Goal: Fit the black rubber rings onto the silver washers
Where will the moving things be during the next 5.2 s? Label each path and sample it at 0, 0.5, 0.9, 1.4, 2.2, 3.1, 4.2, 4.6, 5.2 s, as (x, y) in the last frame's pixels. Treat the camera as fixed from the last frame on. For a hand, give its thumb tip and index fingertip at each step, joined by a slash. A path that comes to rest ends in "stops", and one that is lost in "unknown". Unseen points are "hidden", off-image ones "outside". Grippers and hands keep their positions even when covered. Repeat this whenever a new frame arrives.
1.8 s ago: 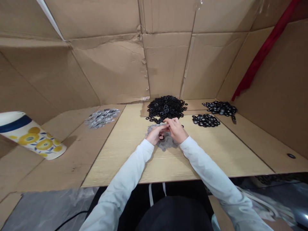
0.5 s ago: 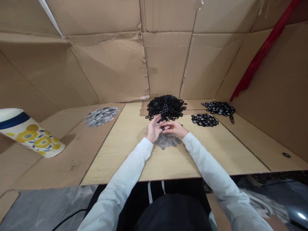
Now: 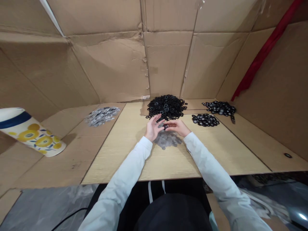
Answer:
black rubber ring: (165, 127) (169, 122) (159, 121) (161, 122) (167, 124) (167, 123) stops
left hand: (156, 116)/(161, 114) (168, 123)/(167, 125) (160, 120)/(160, 121) (162, 121)/(162, 121) (167, 123)/(168, 124) (168, 123)/(167, 129) stops
right hand: (166, 131)/(163, 125) (167, 126)/(165, 119) (167, 132)/(167, 128) (169, 130)/(168, 128) (168, 124)/(169, 124) (167, 125)/(169, 119) (168, 124)/(171, 119) stops

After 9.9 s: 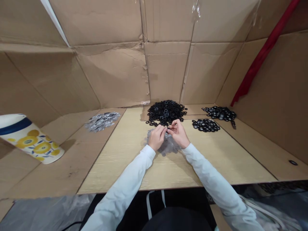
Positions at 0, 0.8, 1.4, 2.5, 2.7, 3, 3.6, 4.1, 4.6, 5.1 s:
right hand: (166, 130)/(172, 126) (165, 131)/(169, 129) (165, 131)/(169, 129) (169, 129)/(169, 128) (169, 129)/(168, 128) (170, 127)/(169, 127) (168, 129)/(170, 124) (168, 130)/(171, 125) (171, 126)/(171, 124) (170, 128)/(171, 126)

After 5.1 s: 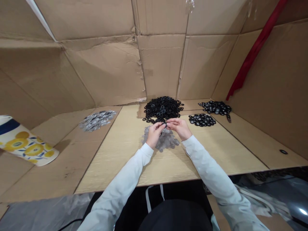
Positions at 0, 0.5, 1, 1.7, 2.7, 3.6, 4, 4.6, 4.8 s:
left hand: (166, 125)/(166, 125) (165, 125)/(165, 125) (165, 125)/(165, 125) (164, 122)/(165, 122) (163, 124)/(163, 123) (164, 132)/(163, 134) (164, 132)/(166, 132) (164, 127)/(165, 130) (163, 126)/(165, 129)
right hand: (166, 125)/(168, 122) (165, 125)/(167, 122) (165, 125)/(167, 123) (167, 121)/(166, 120) (164, 124)/(165, 125) (162, 133)/(163, 135) (163, 132)/(162, 133) (164, 129)/(164, 130) (163, 128)/(165, 131)

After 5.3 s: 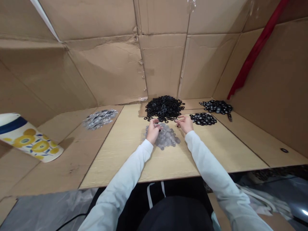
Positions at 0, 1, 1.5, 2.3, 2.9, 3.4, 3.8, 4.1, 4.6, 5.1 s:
black rubber ring: (158, 126) (162, 127) (156, 121) (157, 123) (160, 125) (164, 125) (165, 123) stops
silver mesh washer: hidden hidden hidden (161, 130) (163, 125) (164, 126) stops
left hand: (161, 126)/(158, 121) (163, 126)/(161, 119) (155, 121)/(156, 121) (157, 122)/(157, 122) (160, 125)/(160, 125) (164, 125)/(164, 126) (166, 125)/(165, 129) (164, 125)/(164, 130) stops
right hand: (174, 121)/(176, 120) (163, 131)/(161, 126) (162, 131)/(161, 127) (162, 132)/(159, 130) (162, 126)/(163, 125) (163, 125)/(165, 124) (164, 127)/(166, 121) (163, 129)/(165, 122) (163, 126)/(167, 121) (164, 126)/(168, 121)

